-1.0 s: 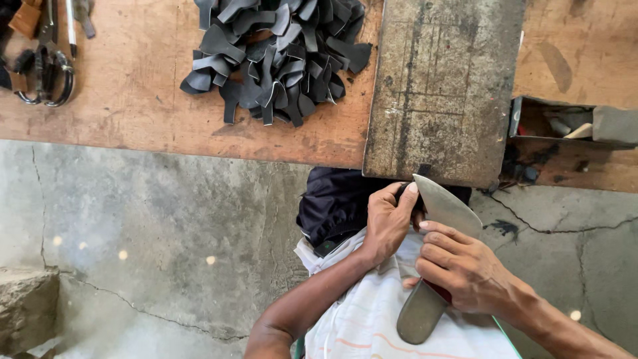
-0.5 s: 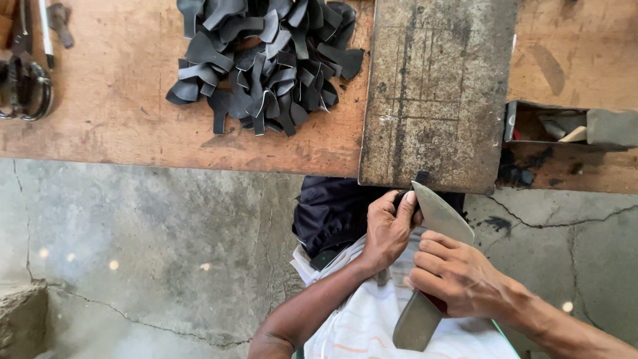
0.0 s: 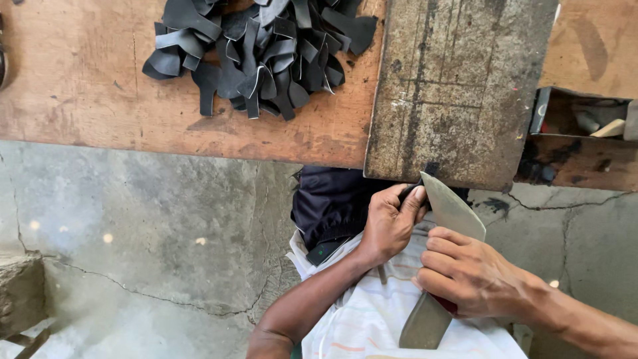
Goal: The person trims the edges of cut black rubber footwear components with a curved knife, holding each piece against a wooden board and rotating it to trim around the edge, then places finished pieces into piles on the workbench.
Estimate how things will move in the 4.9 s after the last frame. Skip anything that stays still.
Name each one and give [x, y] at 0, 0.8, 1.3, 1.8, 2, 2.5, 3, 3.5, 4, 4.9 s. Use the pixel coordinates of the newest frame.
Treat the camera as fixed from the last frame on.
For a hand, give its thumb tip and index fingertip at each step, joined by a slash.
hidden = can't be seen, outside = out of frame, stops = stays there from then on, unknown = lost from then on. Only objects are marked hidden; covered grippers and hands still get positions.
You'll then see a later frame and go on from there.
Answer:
curved steel knife: [456, 221] [456, 181] [466, 233] [461, 223] [459, 221] [447, 215] [444, 210] [455, 218] [436, 205] [504, 187]
black rubber footwear piece: [412, 189] [415, 213] [417, 194] [417, 186] [416, 186] [412, 202] [410, 200] [415, 197] [407, 210] [388, 194]
left hand: [424, 189]/[422, 211] [426, 215]/[434, 224] [428, 190]/[437, 202] [425, 182]/[434, 195] [426, 182]/[431, 201] [425, 198]/[433, 201] [417, 197]/[426, 205] [426, 197]/[427, 216] [418, 214]/[427, 218] [388, 205]/[396, 212]
right hand: [438, 295]/[428, 280] [433, 249]/[430, 238] [435, 302]/[447, 293] [431, 291]/[440, 285] [441, 298]/[439, 284] [427, 284]/[425, 276] [432, 287]/[425, 270] [439, 292]/[434, 277] [434, 279]/[428, 263] [448, 225]/[468, 226]

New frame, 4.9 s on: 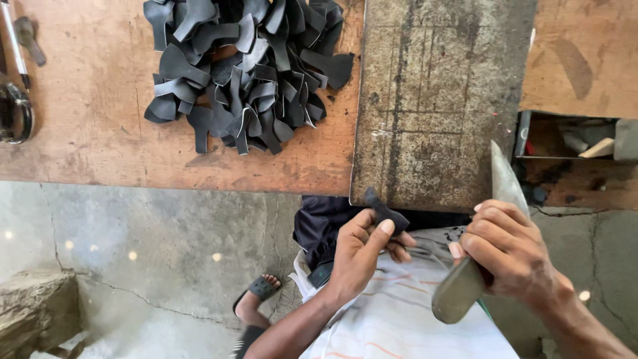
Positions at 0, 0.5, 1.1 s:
curved steel knife: [501, 204] [458, 232] [446, 231]
black rubber footwear piece: [385, 213] [390, 191] [396, 190]
left hand: [386, 224]/[395, 231] [400, 202]/[406, 213] [414, 197]/[422, 211]
right hand: [446, 244]/[466, 244] [429, 311]/[434, 298] [423, 306]/[421, 291]

